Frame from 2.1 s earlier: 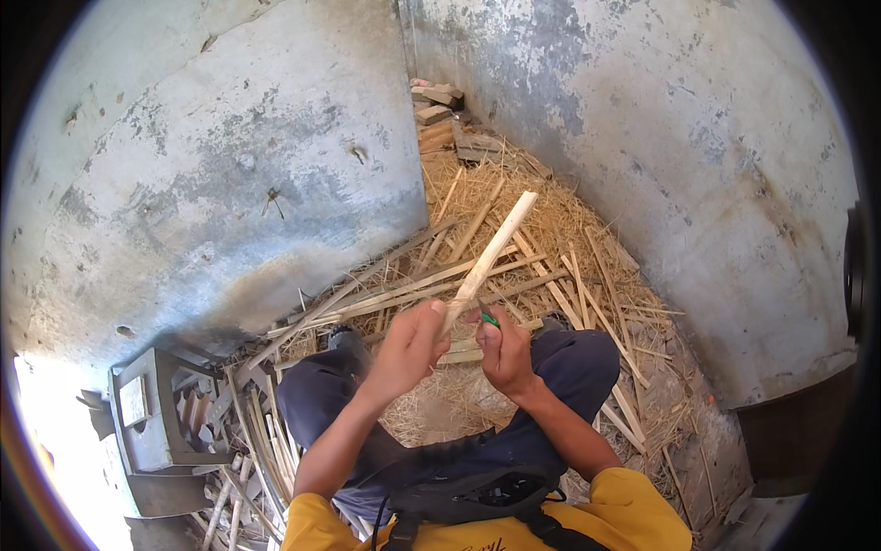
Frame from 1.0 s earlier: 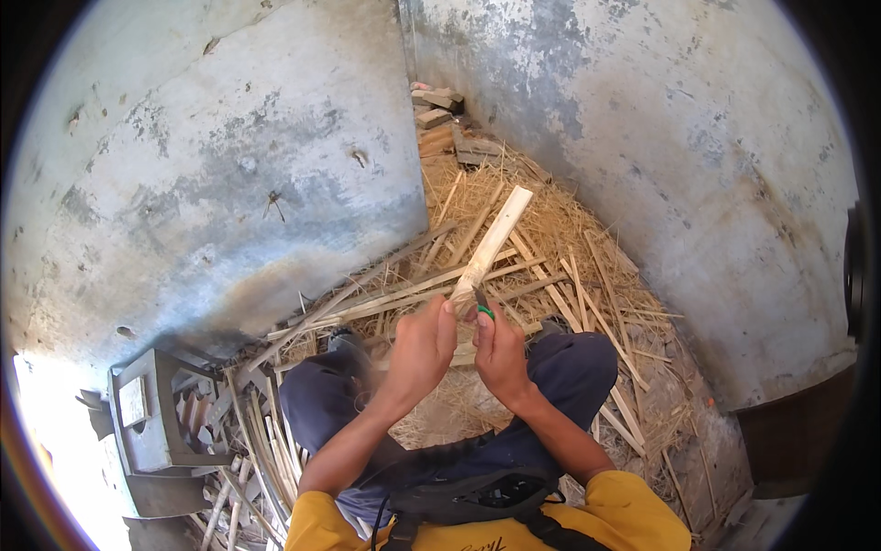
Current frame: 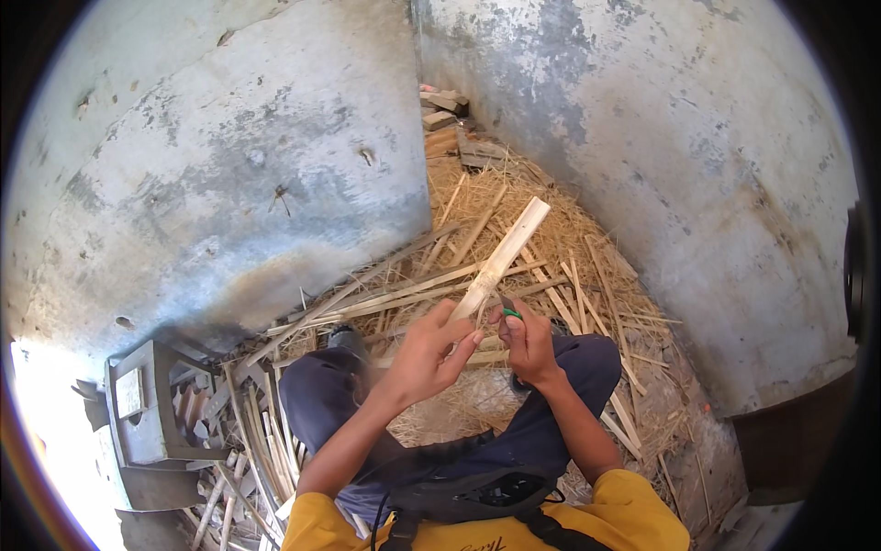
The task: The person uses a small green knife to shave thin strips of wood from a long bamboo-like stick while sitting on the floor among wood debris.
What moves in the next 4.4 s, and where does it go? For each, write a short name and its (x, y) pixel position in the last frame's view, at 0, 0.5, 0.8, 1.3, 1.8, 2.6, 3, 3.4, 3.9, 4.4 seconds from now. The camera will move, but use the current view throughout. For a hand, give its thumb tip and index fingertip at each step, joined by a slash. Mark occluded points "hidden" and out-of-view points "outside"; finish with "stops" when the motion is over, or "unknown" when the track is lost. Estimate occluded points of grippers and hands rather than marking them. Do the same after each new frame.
green utility knife: (512, 314) (523, 308) (520, 304) (522, 301) (528, 302) (529, 316) (531, 332) (532, 351) (534, 317) (528, 319)
left hand: (478, 336)/(473, 336) (488, 349)/(482, 333) (490, 347)/(481, 328) (485, 333)/(478, 332) (476, 333)/(474, 342) (470, 333)/(463, 355) (480, 336)/(474, 337) (477, 331)/(467, 334) (495, 345)/(471, 343) (448, 320)/(450, 344)
right hand: (506, 316)/(493, 313) (492, 315)/(491, 305) (485, 314)/(487, 308) (488, 312)/(485, 305) (491, 312)/(489, 305) (497, 325)/(489, 311) (494, 335)/(489, 318) (497, 351)/(489, 330) (498, 316)/(486, 309) (517, 330)/(507, 317)

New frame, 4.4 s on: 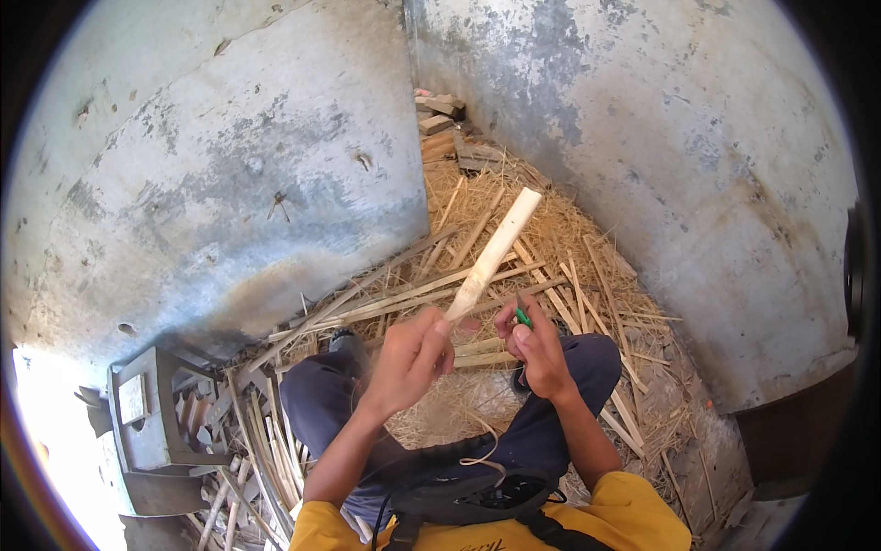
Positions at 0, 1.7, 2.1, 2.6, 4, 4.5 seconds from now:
green utility knife: (523, 318) (494, 327) (490, 324) (490, 321) (476, 307) (476, 302)
left hand: (443, 321)/(446, 344) (450, 321)/(453, 333) (450, 326)/(455, 329) (449, 316)/(448, 325) (444, 302)/(446, 305) (446, 301)/(446, 301)
right hand: (512, 329)/(502, 316) (497, 330)/(485, 311) (491, 325)/(479, 312) (489, 323)/(479, 319) (473, 308)/(465, 309) (468, 306)/(468, 304)

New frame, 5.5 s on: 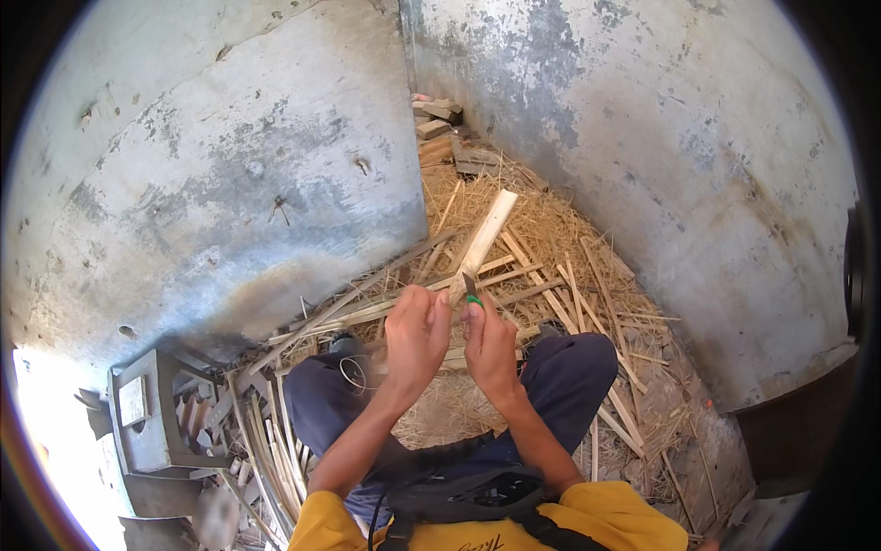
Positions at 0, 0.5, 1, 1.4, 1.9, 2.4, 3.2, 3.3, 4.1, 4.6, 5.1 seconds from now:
long bamboo strip: (463, 277) (465, 278) (464, 276) (466, 279) (469, 285) (468, 284) (477, 289) (477, 290) (477, 289) (464, 286) (470, 293)
green utility knife: (474, 300) (476, 304) (475, 309) (487, 297) (497, 309) (506, 311) (516, 306) (519, 304) (513, 305) (528, 308) (519, 329)
left hand: (445, 296)/(438, 309) (449, 302)/(444, 306) (449, 301)/(444, 308) (444, 299)/(437, 314) (443, 297)/(443, 303) (462, 311)/(449, 298) (467, 326)/(456, 308) (467, 327)/(453, 309) (459, 316)/(449, 313) (482, 338)/(467, 313) (485, 358)/(478, 341)
right hand: (472, 305)/(467, 312) (472, 309)/(476, 314) (476, 301)/(464, 322) (491, 298)/(471, 313) (499, 313)/(478, 314) (481, 308)/(477, 295) (504, 292)/(493, 292) (490, 309)/(490, 295) (483, 322)/(487, 294) (520, 303)/(502, 291) (511, 338)/(504, 318)

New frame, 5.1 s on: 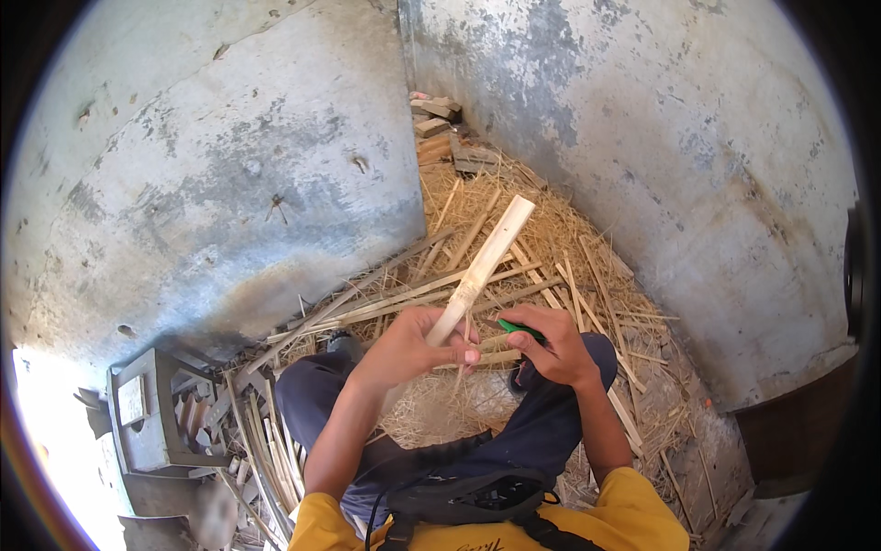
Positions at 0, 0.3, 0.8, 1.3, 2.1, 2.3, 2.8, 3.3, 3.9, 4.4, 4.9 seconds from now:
long bamboo strip: (467, 292) (466, 296) (464, 295) (470, 303) (432, 301) (452, 312) (437, 306) (443, 306) (419, 307) (372, 322) (145, 224)
green utility knife: (516, 328) (508, 321) (503, 313) (500, 316) (547, 273) (558, 262) (497, 308) (482, 309) (529, 280) (559, 260) (577, 250)
left hand: (481, 357)/(474, 340) (483, 355)/(470, 339) (482, 351)/(459, 344) (482, 363)/(460, 356) (447, 371)/(428, 364) (460, 378)/(448, 360) (455, 370)/(452, 354) (456, 373)/(453, 360) (443, 370)/(436, 355) (398, 284)/(405, 274) (85, 97)/(113, 98)
right hand: (507, 337)/(501, 317) (508, 332)/(501, 312) (506, 324)/(504, 305) (509, 327)/(526, 313) (585, 322)/(597, 314) (564, 272)/(575, 265) (498, 317)/(501, 305) (483, 320)/(501, 302) (530, 294)/(546, 285) (547, 255)/(551, 256) (581, 251)/(569, 259)

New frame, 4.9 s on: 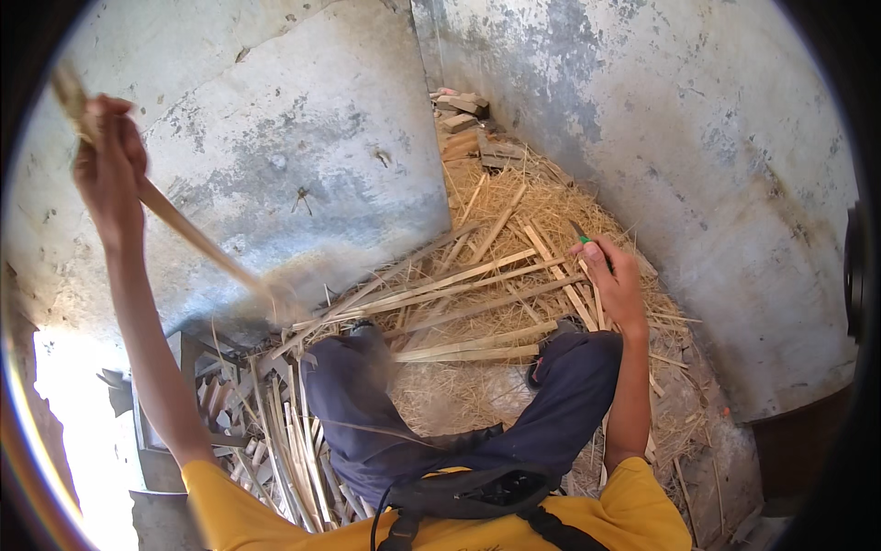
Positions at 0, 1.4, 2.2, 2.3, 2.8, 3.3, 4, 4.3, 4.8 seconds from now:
long bamboo strip: (168, 214) (293, 247) (421, 273) (409, 260) (461, 236) (495, 242) (469, 187) (428, 177) (433, 178)
green utility knife: (586, 242) (537, 265) (600, 180) (600, 172) (547, 213) (626, 184) (481, 268) (441, 294) (433, 290)
left hand: (109, 105)/(136, 104) (95, 227)/(143, 167) (394, 306)/(380, 307) (395, 280)/(381, 292) (456, 254)/(444, 245) (413, 350)/(390, 304) (456, 328)/(431, 313) (430, 322)/(420, 285) (443, 320)/(416, 308)
right hand: (589, 243)/(579, 252) (506, 283)/(510, 266) (571, 200)/(571, 181) (572, 180)/(582, 151) (514, 203)/(516, 184) (599, 162)/(597, 154) (473, 279)/(471, 265) (438, 308)/(439, 285) (435, 304)/(426, 275)

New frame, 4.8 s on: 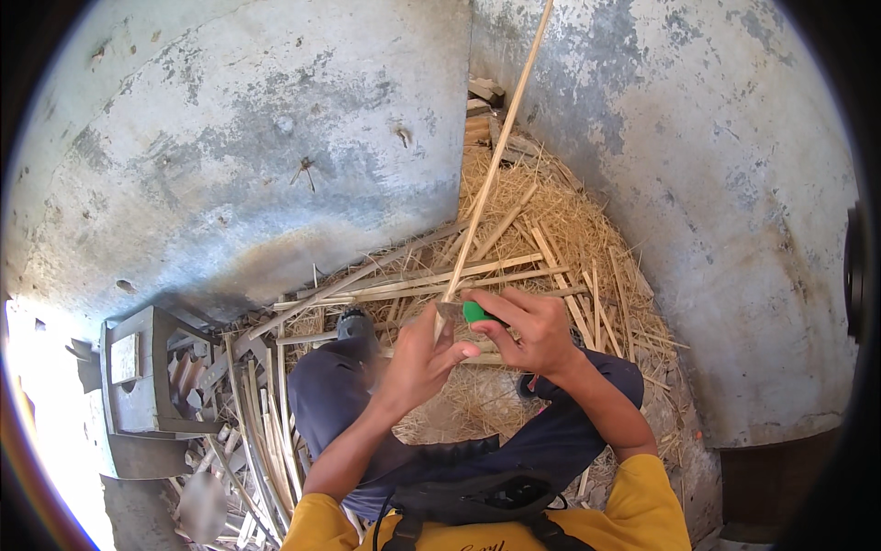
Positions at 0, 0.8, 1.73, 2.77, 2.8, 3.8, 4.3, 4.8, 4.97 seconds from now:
long bamboo strip: (490, 179) (493, 175) (497, 180) (531, 185) (541, 188) (508, 178) (509, 176) (529, 190) (528, 193)
green utility knife: (476, 311) (605, 204) (478, 309) (574, 213) (591, 202) (478, 311) (480, 301) (536, 241) (541, 228)
left hand: (483, 346)/(447, 324) (479, 350)/(443, 351) (481, 347)/(450, 342) (487, 370)/(452, 367) (488, 378)/(454, 374) (482, 368)/(447, 352) (486, 365)/(448, 350) (488, 379)/(449, 365) (483, 382)/(445, 369)
right hand: (476, 327)/(472, 293) (592, 212)/(595, 201) (473, 323)/(472, 293) (562, 217)/(565, 204) (583, 196)/(584, 189) (469, 325)/(476, 301) (473, 316)/(484, 294) (527, 249)/(535, 236) (533, 233)/(540, 221)

